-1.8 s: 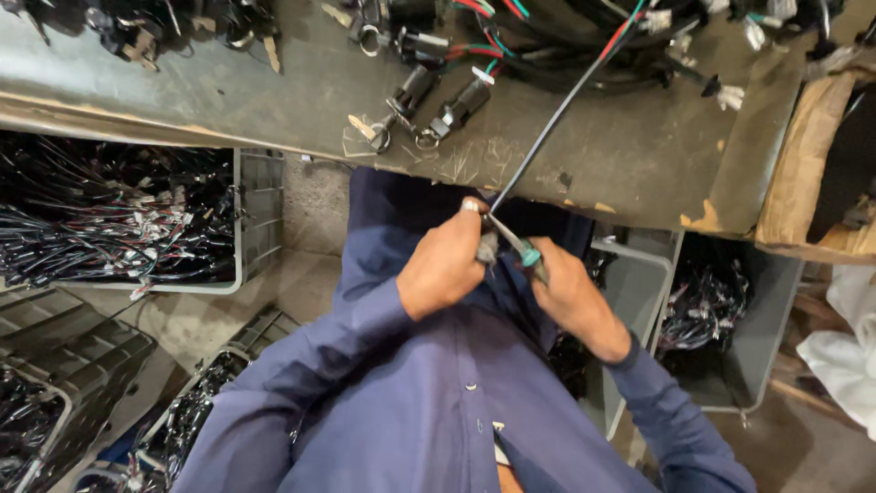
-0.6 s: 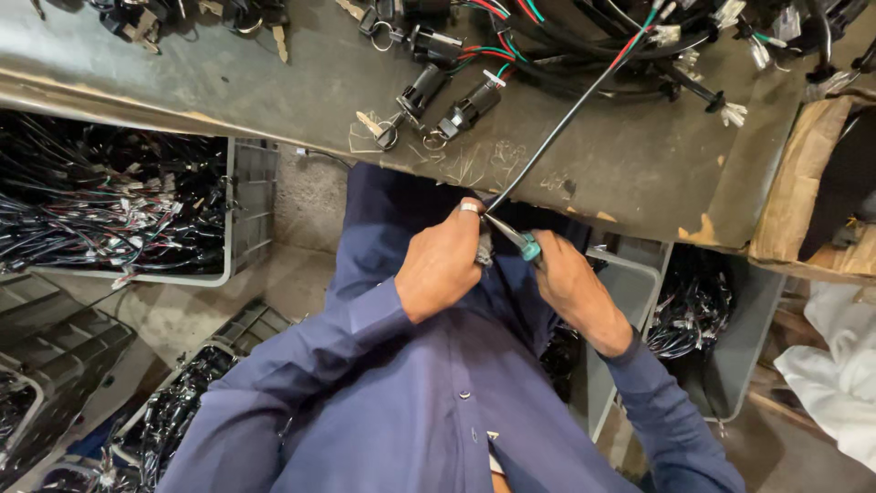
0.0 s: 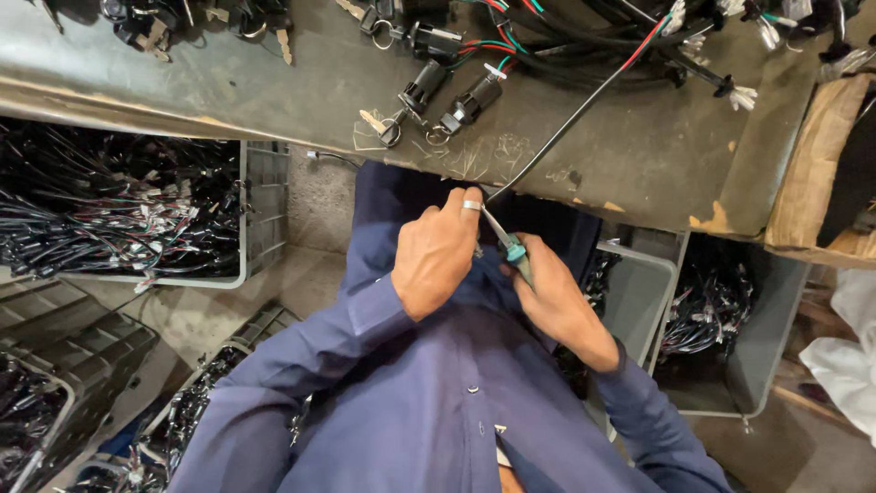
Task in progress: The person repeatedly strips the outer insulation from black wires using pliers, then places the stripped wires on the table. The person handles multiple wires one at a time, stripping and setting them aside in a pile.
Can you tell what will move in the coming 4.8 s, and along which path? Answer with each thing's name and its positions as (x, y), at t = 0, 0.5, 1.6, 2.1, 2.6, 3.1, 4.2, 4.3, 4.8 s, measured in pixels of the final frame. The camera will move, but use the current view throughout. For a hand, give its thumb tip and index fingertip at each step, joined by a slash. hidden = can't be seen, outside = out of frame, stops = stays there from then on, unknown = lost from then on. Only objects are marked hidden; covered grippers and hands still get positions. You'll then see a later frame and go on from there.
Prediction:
teal-handled needle-nose pliers: (513, 251) (546, 243) (610, 123) (610, 123) (612, 127) (613, 112) (518, 77) stops
key switch with black cable: (554, 137) (546, 90) hidden hidden hidden hidden hidden hidden hidden
key switch with black cable: hidden hidden hidden (618, 167) (347, 167) hidden hidden hidden hidden
key switch with black cable: hidden hidden hidden (511, 64) (511, 64) (511, 64) (613, 186) (629, 209) (610, 190)
left hand: (469, 229)/(474, 196) (459, 230)/(459, 174) (534, 62)/(555, 41) (573, 227)/(588, 197) (366, 137)/(388, 80) outside (530, 194)/(539, 198) (543, 239)/(554, 240) (531, 259)/(545, 242)
right hand: (509, 270)/(512, 242) (531, 239)/(536, 222) (591, 148)/(613, 104) (679, 123)/(634, 154) (600, 139)/(638, 92) (593, 128)/(621, 97) (709, 124)/(640, 107) (796, 109)/(757, 111) (767, 93)/(727, 55)

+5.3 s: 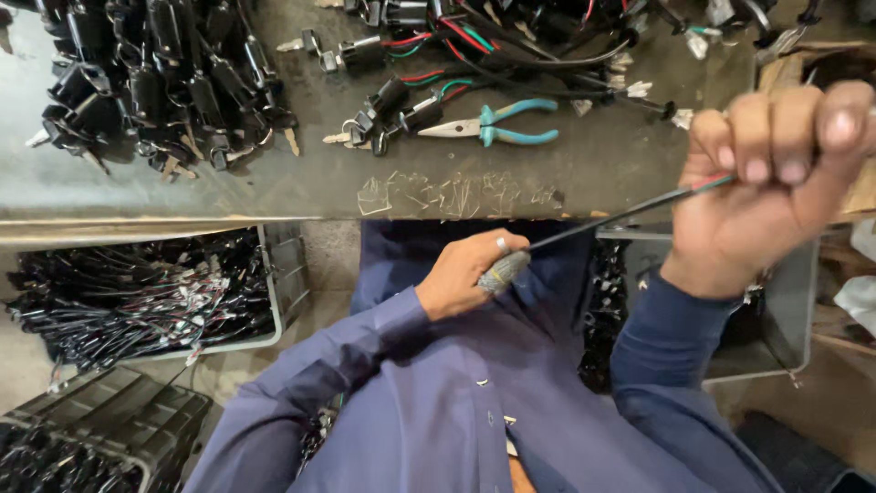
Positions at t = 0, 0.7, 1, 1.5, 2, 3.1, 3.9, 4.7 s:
teal-handled needle-nose pliers: (486, 127) (486, 127) (486, 127) (486, 127) (486, 127) (550, 250) (544, 244) (537, 256)
key switch with black cable: (623, 214) (629, 216) (607, 223) (608, 169) (584, 189) (579, 199) (529, 147) (532, 159)
left hand: (521, 261)/(530, 242) (532, 232)/(549, 210) (527, 266)/(540, 218) (525, 225)/(519, 198) (534, 248)/(537, 210) (506, 228)/(516, 210) (503, 249)/(494, 232) (480, 258)/(476, 223)
right hand: (819, 133)/(741, 144) (584, 239)/(591, 221) (547, 238)/(554, 230) (554, 237)/(539, 213) (538, 257)/(528, 235) (556, 281)/(545, 240) (562, 261)/(545, 227) (537, 269)/(536, 248)

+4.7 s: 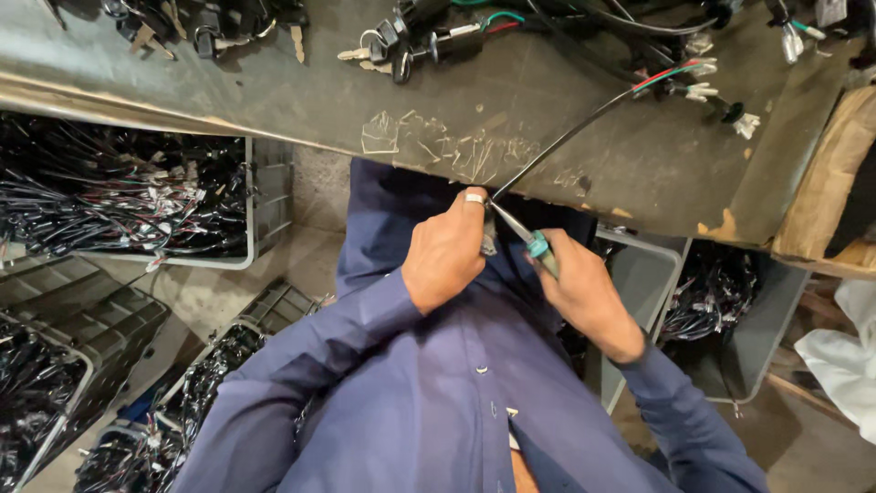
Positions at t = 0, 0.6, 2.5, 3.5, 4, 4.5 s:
teal-handled needle-nose pliers: (537, 245) (527, 242) (647, 110) stops
key switch with black cable: hidden hidden hidden (663, 199) (646, 220) (638, 219)
right hand: (533, 258)/(538, 237) (524, 261)/(518, 232) (656, 173)/(663, 114) (685, 211)/(635, 221) (578, 245)/(583, 223) (567, 226)/(570, 219)

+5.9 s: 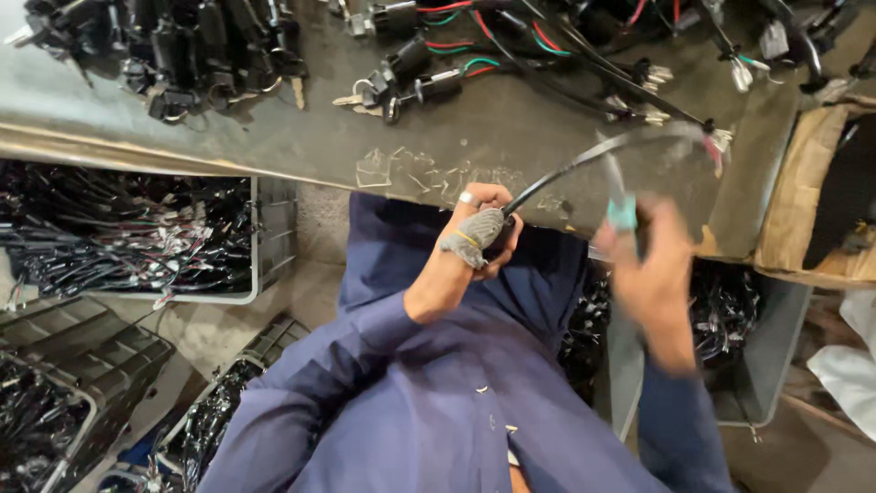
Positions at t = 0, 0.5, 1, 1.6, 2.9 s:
teal-handled needle-nose pliers: (621, 212) (567, 284) (539, 259) (531, 263) (521, 285)
key switch with black cable: (575, 163) (607, 276) (563, 178) (562, 188) (595, 244)
left hand: (499, 215)/(508, 202) (519, 279)/(532, 240) (494, 260)/(498, 235) (479, 258)/(479, 230) (518, 307)/(539, 271)
right hand: (582, 228)/(600, 211) (562, 290)/(555, 267) (549, 281)/(541, 243) (537, 280)/(533, 254) (493, 298)/(500, 260)

